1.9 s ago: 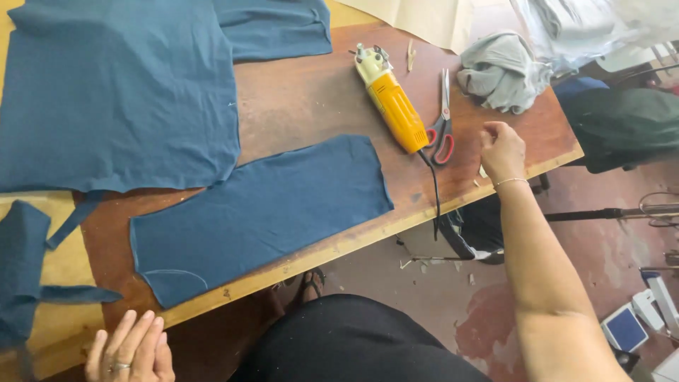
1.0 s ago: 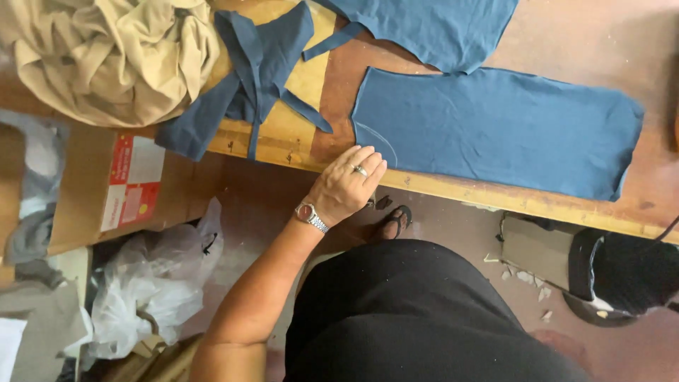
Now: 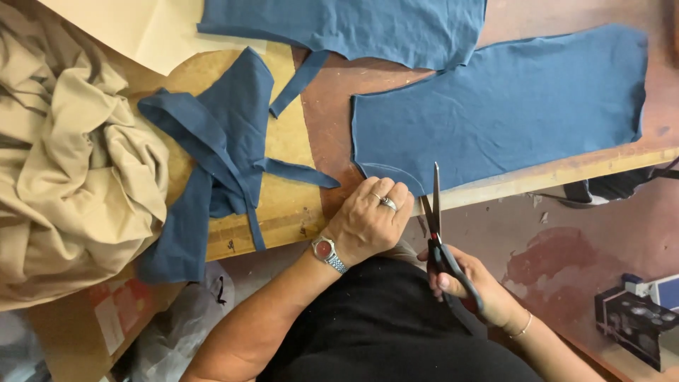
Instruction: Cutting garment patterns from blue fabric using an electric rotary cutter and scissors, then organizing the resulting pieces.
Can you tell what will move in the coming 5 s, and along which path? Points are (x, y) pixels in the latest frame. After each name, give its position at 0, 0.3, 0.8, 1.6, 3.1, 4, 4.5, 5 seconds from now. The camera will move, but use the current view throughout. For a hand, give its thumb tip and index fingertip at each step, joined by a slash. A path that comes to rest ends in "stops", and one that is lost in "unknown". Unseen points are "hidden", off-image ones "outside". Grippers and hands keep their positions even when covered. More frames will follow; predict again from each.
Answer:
red and black handled scissors: (437, 239) (434, 225) (434, 225) (442, 233) (463, 216) (472, 203) (478, 196) (487, 180)
blue fabric panel with chalked neckline: (499, 111) (496, 107) (493, 108) (488, 111) (477, 116) (471, 121) stops
left hand: (402, 189)/(399, 204) (404, 192)/(403, 193) (400, 189)/(400, 191) (391, 191)/(395, 193) (386, 194)/(394, 191) (391, 200)/(391, 194) (391, 203)/(392, 197) (387, 205)/(393, 201)
right hand: (439, 279)/(422, 265) (429, 261)/(414, 247) (418, 259)/(424, 254) (423, 264)/(439, 265) (455, 256)/(458, 229) (469, 244)/(477, 225) (478, 234)/(492, 215) (489, 216)/(502, 195)

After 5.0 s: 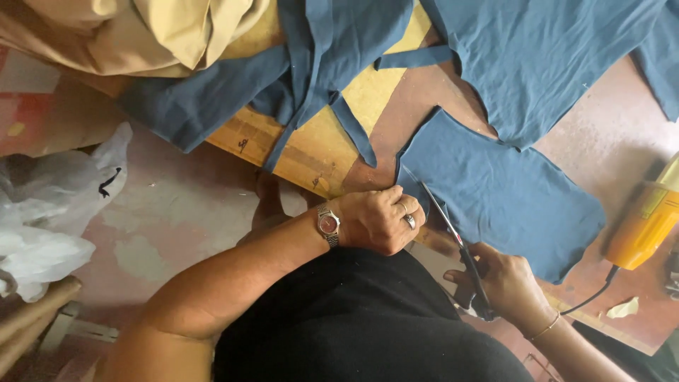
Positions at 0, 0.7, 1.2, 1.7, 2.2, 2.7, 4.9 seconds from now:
red and black handled scissors: (462, 246) (468, 232) (469, 218) (463, 198) hidden hidden outside
blue fabric panel with chalked neckline: (499, 196) (497, 188) (496, 185) (500, 184) (542, 214) (568, 222) outside
small curved blue fabric offcut: hidden hidden hidden (406, 184) (343, 108) hidden hidden
left hand: (411, 213)/(409, 212) (412, 214)/(411, 212) (411, 213)/(412, 209) (419, 223)/(406, 222) (438, 137)/(417, 123) (433, 122)/(437, 118) unknown
right hand: (450, 274)/(466, 265) (459, 266)/(469, 258) (460, 252)/(467, 241) (459, 241)/(465, 219) outside unknown

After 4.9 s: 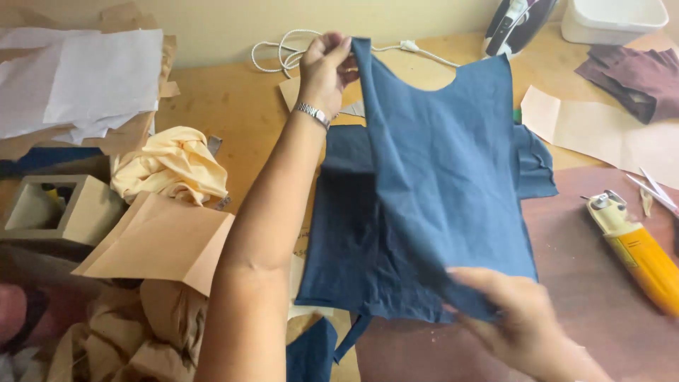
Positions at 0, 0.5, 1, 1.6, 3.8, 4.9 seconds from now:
blue fabric panel with chalked neckline: (446, 180) (399, 219) (391, 217) (400, 207) (432, 150) (432, 150)
large blue fabric panel: (345, 228) (345, 228) (379, 241) (412, 241) (412, 203) (412, 203)
blue fabric sleeve piece: (534, 162) (534, 162) (534, 162) (465, 126) (521, 174) (521, 174)
blue fabric scrap with long tails: (311, 355) (311, 355) (311, 355) (311, 355) outside (453, 357)
narrow blue fabric strip: (351, 337) (351, 337) (351, 337) (351, 337) (351, 337) (369, 312)
left hand: (352, 41)/(340, 42) (342, 163)/(328, 166) (342, 243)/(328, 238) (294, 168)/(301, 169) outside (382, 365)/(372, 370)
right hand: (462, 312)/(463, 280) (408, 270)/(412, 254) (448, 228)/(454, 224) (521, 159)/(506, 141) outside (493, 376)/(468, 351)

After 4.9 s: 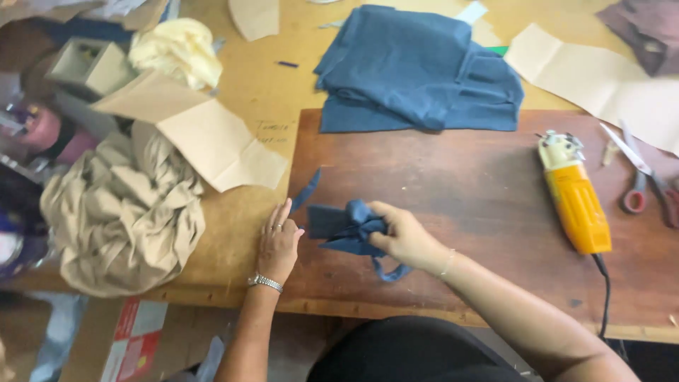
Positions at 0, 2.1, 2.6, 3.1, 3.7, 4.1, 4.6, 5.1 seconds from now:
blue fabric scrap with long tails: (355, 230) hidden hidden hidden (533, 72) stops
large cream fabric piece: hidden (153, 41) (176, 48) outside (362, 184) (378, 204) (400, 203) (492, 216)
small cream fabric remnant: hidden hidden hidden hidden hidden (290, 222) (292, 241) hidden
left hand: (303, 230)/(293, 231) (217, 72)/(206, 73) (185, 63)/(169, 64) outside (356, 237)/(354, 228) (258, 200)/(263, 201) (283, 242)/(272, 221) unknown
right hand: (370, 235)/(353, 210) (353, 189)/(349, 175) unknown

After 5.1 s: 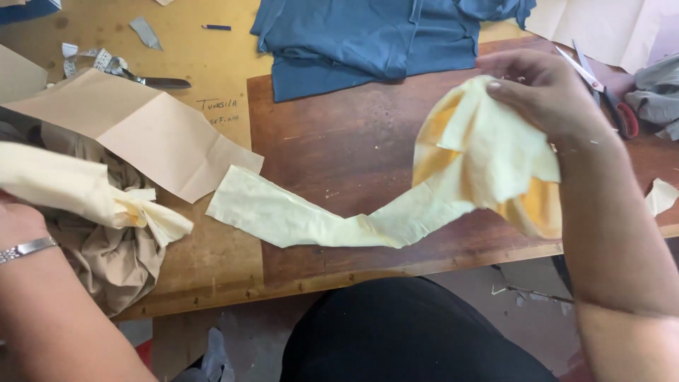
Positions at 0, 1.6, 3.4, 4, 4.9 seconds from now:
large cream fabric piece: (477, 164) (307, 203) (382, 199) (377, 186) (377, 186)
right hand: (492, 90)/(488, 68) (488, 117)/(447, 130) (367, 159)/(375, 115) (427, 248)/(439, 199) (398, 133)/(414, 93)

